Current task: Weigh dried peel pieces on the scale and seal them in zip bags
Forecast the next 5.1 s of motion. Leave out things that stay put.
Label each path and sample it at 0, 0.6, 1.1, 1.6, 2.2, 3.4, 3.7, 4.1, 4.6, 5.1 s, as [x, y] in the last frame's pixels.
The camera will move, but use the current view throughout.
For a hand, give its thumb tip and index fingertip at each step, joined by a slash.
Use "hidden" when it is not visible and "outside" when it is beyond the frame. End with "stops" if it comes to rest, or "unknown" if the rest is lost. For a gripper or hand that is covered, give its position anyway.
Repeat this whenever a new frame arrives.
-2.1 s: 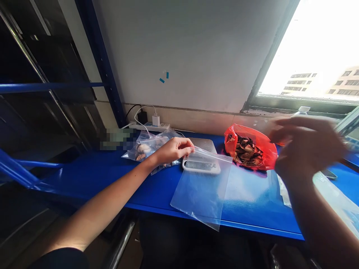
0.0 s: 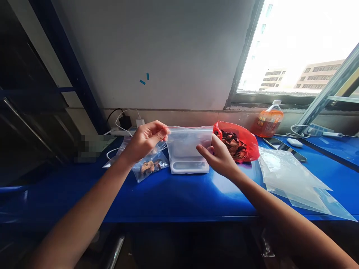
clear zip bag of dried peel: [150, 166] [150, 166] [150, 166] [151, 165] [183, 182] [170, 235] [180, 214] [199, 198] [203, 207] [199, 216]
left hand: [168, 132]/[168, 136] [147, 146]/[142, 140] [144, 148]/[145, 143] [145, 147]/[142, 145] [187, 156]/[185, 157] [205, 177]/[195, 180] [198, 160]/[192, 169] [187, 159]/[183, 162] [193, 168]/[192, 173] [196, 171]/[195, 175]

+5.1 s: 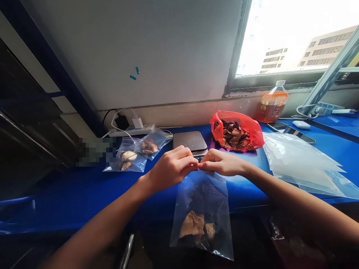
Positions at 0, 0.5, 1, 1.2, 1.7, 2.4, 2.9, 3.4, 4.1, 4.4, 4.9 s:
clear zip bag of dried peel: [202, 213] [196, 214] [193, 200] [196, 189] [188, 123] [222, 138] [255, 116] [247, 107] [237, 96] [223, 83] [190, 127]
left hand: [197, 166]/[197, 169] [198, 170]/[199, 173] [191, 158]/[190, 161] [186, 153]/[182, 152] [171, 111]/[167, 102] [187, 135]/[186, 124] [195, 155]/[204, 143] [194, 157]/[204, 148] [195, 159]/[204, 152] [196, 149]/[199, 137] [176, 126]/[172, 127]
right hand: [198, 168]/[215, 171] [199, 168]/[213, 171] [197, 153]/[203, 167] [205, 137]/[213, 159] [221, 168]/[213, 162] [236, 153]/[236, 149] [266, 113]/[270, 110] unknown

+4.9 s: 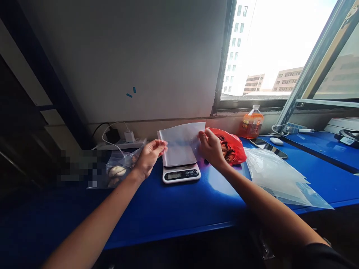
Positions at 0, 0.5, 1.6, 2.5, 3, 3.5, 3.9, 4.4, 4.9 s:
clear zip bag of dried peel: [182, 144] [176, 145] [190, 175] [192, 199] [180, 178] [160, 148] [165, 152] [172, 154] [209, 140]
left hand: [169, 143]/[165, 144] [161, 140]/[158, 141] [170, 154]/[167, 161] [180, 163]/[177, 169] [166, 152]/[166, 158] [135, 136]/[138, 142] [142, 138]/[144, 144] [149, 140]/[150, 146] [164, 155]/[164, 151]
right hand: [200, 132]/[202, 141] [199, 135]/[201, 143] [194, 143]/[199, 156] [186, 163]/[178, 158] [192, 152]/[187, 152] [201, 144]/[194, 138] [206, 149]/[198, 140] [191, 149]/[186, 145] [219, 133]/[215, 133]

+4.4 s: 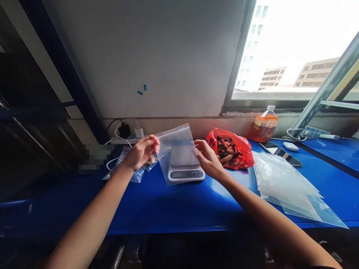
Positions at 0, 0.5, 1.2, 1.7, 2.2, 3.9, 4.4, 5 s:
clear zip bag of dried peel: [177, 153] [215, 143] [286, 176] hidden hidden hidden hidden hidden
clear zip bag of dried peel: [150, 160] [150, 160] [163, 140] [188, 145] [194, 153] [191, 160] [193, 160] [195, 177]
left hand: [156, 139]/[157, 145] [170, 153]/[170, 149] [155, 137]/[153, 129] [179, 150]/[179, 146] [180, 150]/[182, 151] [188, 162]/[185, 160] [182, 158]/[178, 155] [182, 167]/[179, 170]
right hand: [197, 150]/[192, 146] [226, 138]/[222, 137] [276, 148]/[283, 142] [191, 148]/[192, 150] [201, 144]/[201, 147] unknown

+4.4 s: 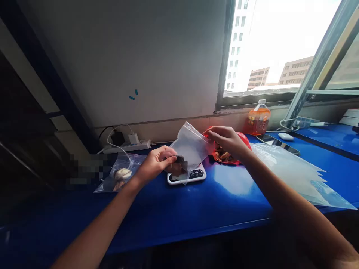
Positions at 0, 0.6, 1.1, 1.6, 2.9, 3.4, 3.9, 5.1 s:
clear zip bag of dried peel: [188, 153] [191, 170] [191, 176] [192, 175] [184, 188] [181, 198] [176, 195] [173, 193]
left hand: [178, 156]/[174, 155] [179, 168]/[177, 171] [183, 172]/[179, 178] [183, 173]/[180, 179] [187, 169]/[189, 168] [188, 167]/[190, 168] [181, 161]/[181, 162] [175, 160]/[173, 160]
right hand: [205, 133]/[203, 137] [203, 155]/[196, 156] [206, 171]/[194, 157] [206, 166]/[198, 165] [192, 170]/[191, 156] [194, 172]/[195, 165] [188, 166]/[190, 165] [194, 167]/[201, 168]

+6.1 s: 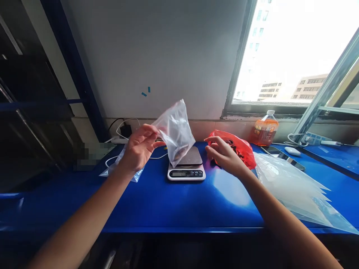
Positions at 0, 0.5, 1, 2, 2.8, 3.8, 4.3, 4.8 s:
clear zip bag of dried peel: [176, 133] [194, 129] [269, 137] [238, 127] [189, 149] [187, 180] [179, 161] [185, 193]
left hand: [158, 135]/[156, 134] [166, 142]/[165, 142] [219, 154]/[222, 150] [183, 163]/[188, 160] [178, 151]/[180, 150] [176, 153]/[176, 162] [166, 143]/[164, 148] [178, 163]/[174, 168]
right hand: [206, 146]/[205, 143] [205, 148]/[200, 143] [284, 147]/[286, 142] [243, 116]/[239, 115] [215, 155]/[210, 156] [218, 132]/[217, 132] [197, 161]/[193, 158] [193, 159]/[189, 151]

